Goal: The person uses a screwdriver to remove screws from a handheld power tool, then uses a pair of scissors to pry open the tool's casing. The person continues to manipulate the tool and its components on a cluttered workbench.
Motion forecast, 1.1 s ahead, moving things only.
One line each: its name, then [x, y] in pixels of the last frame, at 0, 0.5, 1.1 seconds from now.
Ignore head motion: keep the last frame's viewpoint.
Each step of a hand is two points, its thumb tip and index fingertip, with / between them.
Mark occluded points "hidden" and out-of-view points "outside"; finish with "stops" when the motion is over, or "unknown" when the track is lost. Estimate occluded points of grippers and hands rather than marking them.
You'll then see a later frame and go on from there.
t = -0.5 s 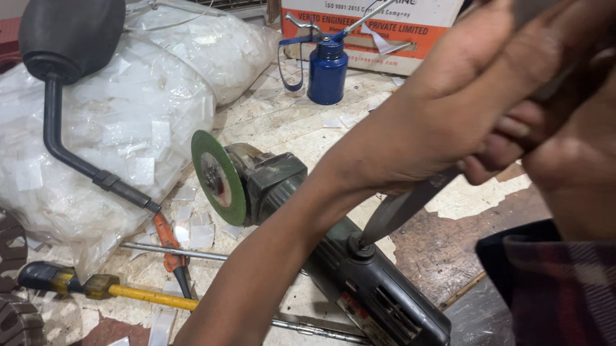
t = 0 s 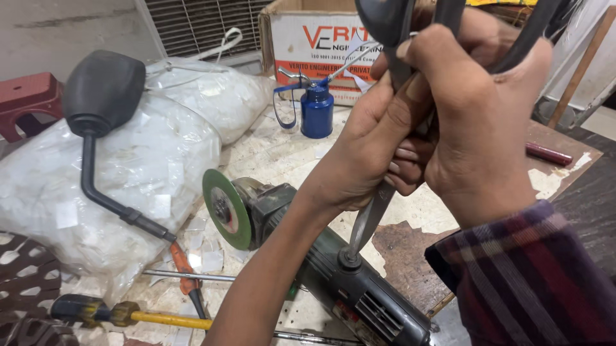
black-handled scissors: [412, 96] [435, 78] [389, 75]
left hand: [418, 90]/[430, 109] [467, 99]/[467, 127] [417, 93]/[420, 103]
right hand: [425, 40]/[408, 49] [477, 54]/[426, 58] [406, 43]/[364, 50]

